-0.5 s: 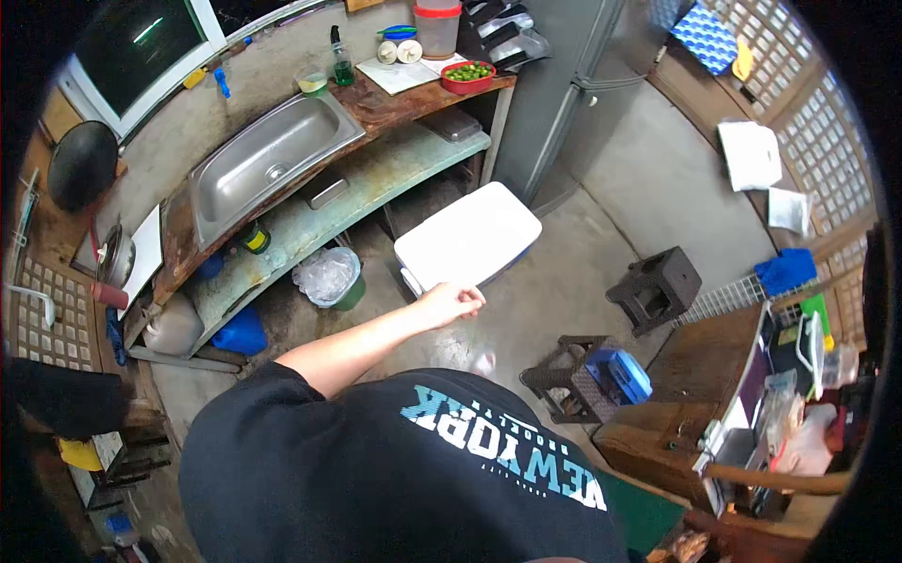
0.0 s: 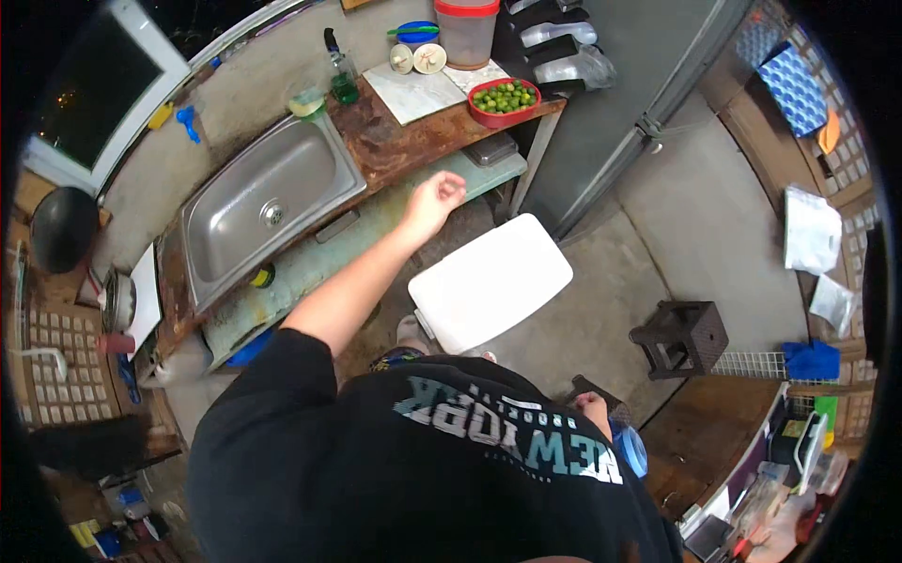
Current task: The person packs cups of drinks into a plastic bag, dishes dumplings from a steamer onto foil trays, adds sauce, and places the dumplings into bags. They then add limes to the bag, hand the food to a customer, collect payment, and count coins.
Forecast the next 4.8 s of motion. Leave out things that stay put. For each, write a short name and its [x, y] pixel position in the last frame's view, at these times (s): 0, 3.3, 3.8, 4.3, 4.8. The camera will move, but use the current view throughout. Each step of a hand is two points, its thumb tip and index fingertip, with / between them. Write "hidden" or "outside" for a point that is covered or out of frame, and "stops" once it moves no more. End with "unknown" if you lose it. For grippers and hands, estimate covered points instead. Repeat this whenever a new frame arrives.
left hand: [464, 193]/[462, 186] [494, 98]/[500, 98] [496, 110]/[505, 114] [493, 109]/[509, 105] [520, 93]/[529, 87]

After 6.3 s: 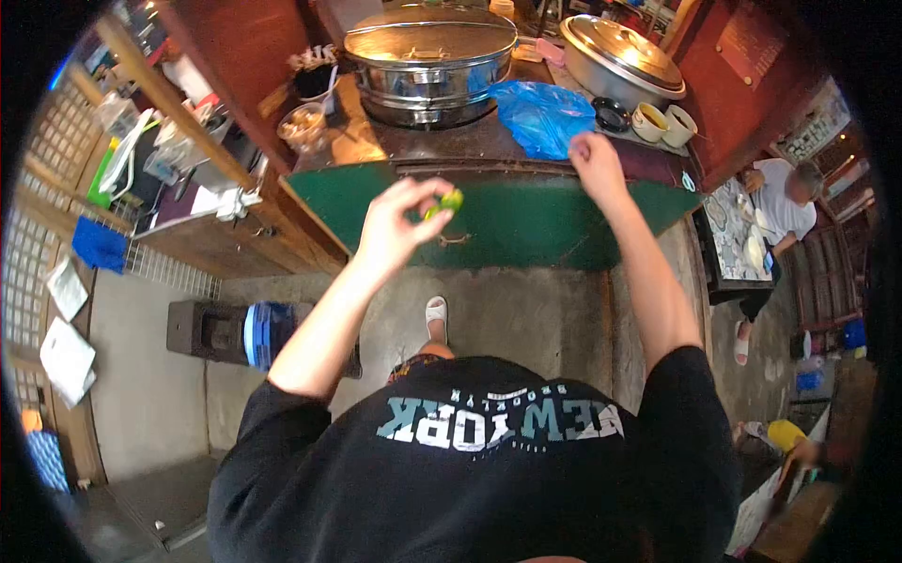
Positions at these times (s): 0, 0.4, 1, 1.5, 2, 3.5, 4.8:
handful of small green limes: [443, 205] [544, 62] [572, 74] hidden hidden hidden hidden
blue plastic bag of food: [543, 118] [546, 130] [566, 103] [568, 91] [569, 50] outside hidden
left hand: [448, 218]/[448, 190] [544, 69]/[545, 59] [534, 99]/[531, 73] [580, 46]/[565, 32] [523, 30]/[518, 33] [541, 1]/[550, 9] [487, 2]/[498, 8]
right hand: [571, 153]/[575, 144] [556, 102]/[568, 96] [592, 64]/[587, 68] [569, 57]/[557, 51] outside/[583, 3] outside [563, 56]/[557, 52]

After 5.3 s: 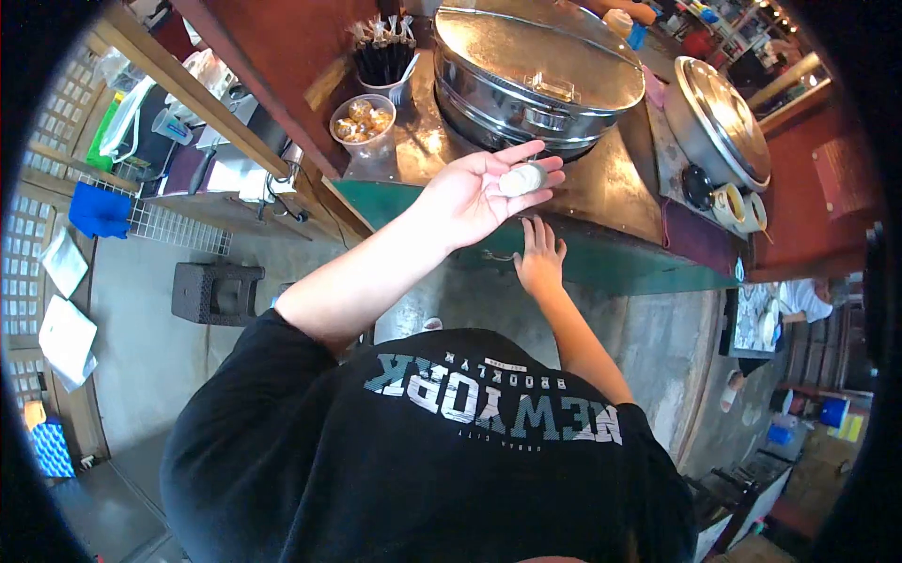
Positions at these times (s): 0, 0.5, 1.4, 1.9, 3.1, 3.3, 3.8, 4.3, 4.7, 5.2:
few gold and silver coins: [521, 179] [529, 265] hidden hidden hidden hidden hidden hidden hidden hidden
green cabinet door: [571, 260] [573, 278] [613, 341] [597, 338] [587, 264] [587, 264] [587, 264] hidden hidden hidden
left hand: [507, 165]/[544, 148] [515, 238]/[558, 226] [613, 236]/[612, 233] [542, 296]/[541, 289] [222, 463]/[220, 456] [183, 429]/[183, 423] [164, 381]/[167, 380] [133, 221]/[136, 218] [117, 157]/[120, 154] [114, 148]/[115, 145]
right hand: [518, 254]/[528, 220] [514, 278]/[532, 239] [562, 430]/[587, 415] [557, 422]/[579, 410] [221, 423]/[218, 408] [198, 391]/[196, 375] [174, 288]/[178, 272] [147, 151]/[154, 145] [174, 72]/[183, 60] [188, 67]/[193, 60]

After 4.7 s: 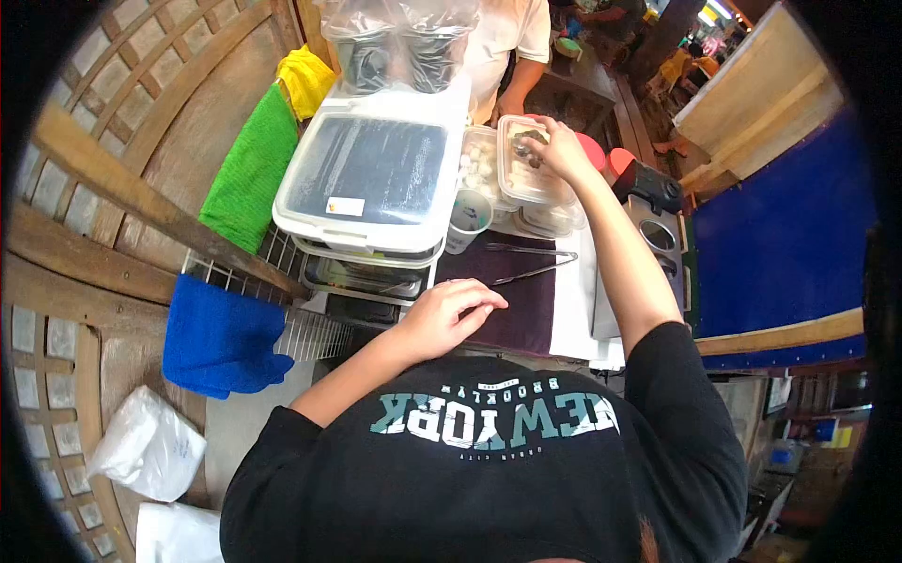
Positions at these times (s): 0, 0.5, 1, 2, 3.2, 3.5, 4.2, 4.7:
stack of silver coins: [530, 142] [526, 145] [529, 143] hidden [629, 326] [638, 320] [618, 325] [629, 336]
left hand: [488, 310]/[498, 305] [456, 275]/[468, 270] [484, 284]/[496, 280] [548, 162]/[549, 150] [555, 149]/[548, 148] [582, 236]/[585, 229] [613, 317]/[622, 310] [620, 328]/[621, 316]
right hand: [527, 139]/[539, 125] [522, 136]/[524, 125] [528, 129]/[526, 122] [576, 348]/[574, 347] [647, 316]/[625, 309] [658, 312]/[636, 303] [635, 310]/[611, 301] [658, 312]/[624, 306]

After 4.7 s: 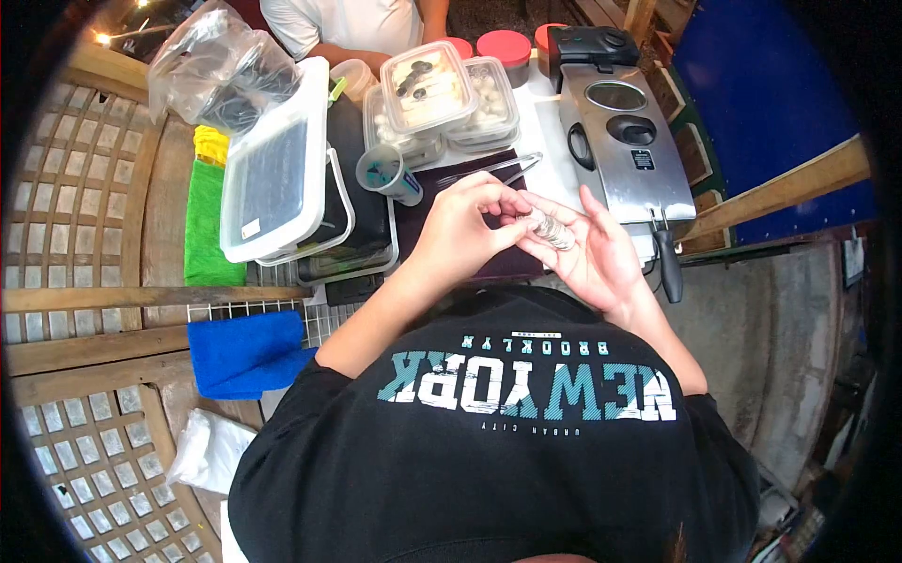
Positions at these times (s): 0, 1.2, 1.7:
left hand: [526, 227]/[521, 211] [545, 239]/[535, 220] [553, 252]/[537, 225]

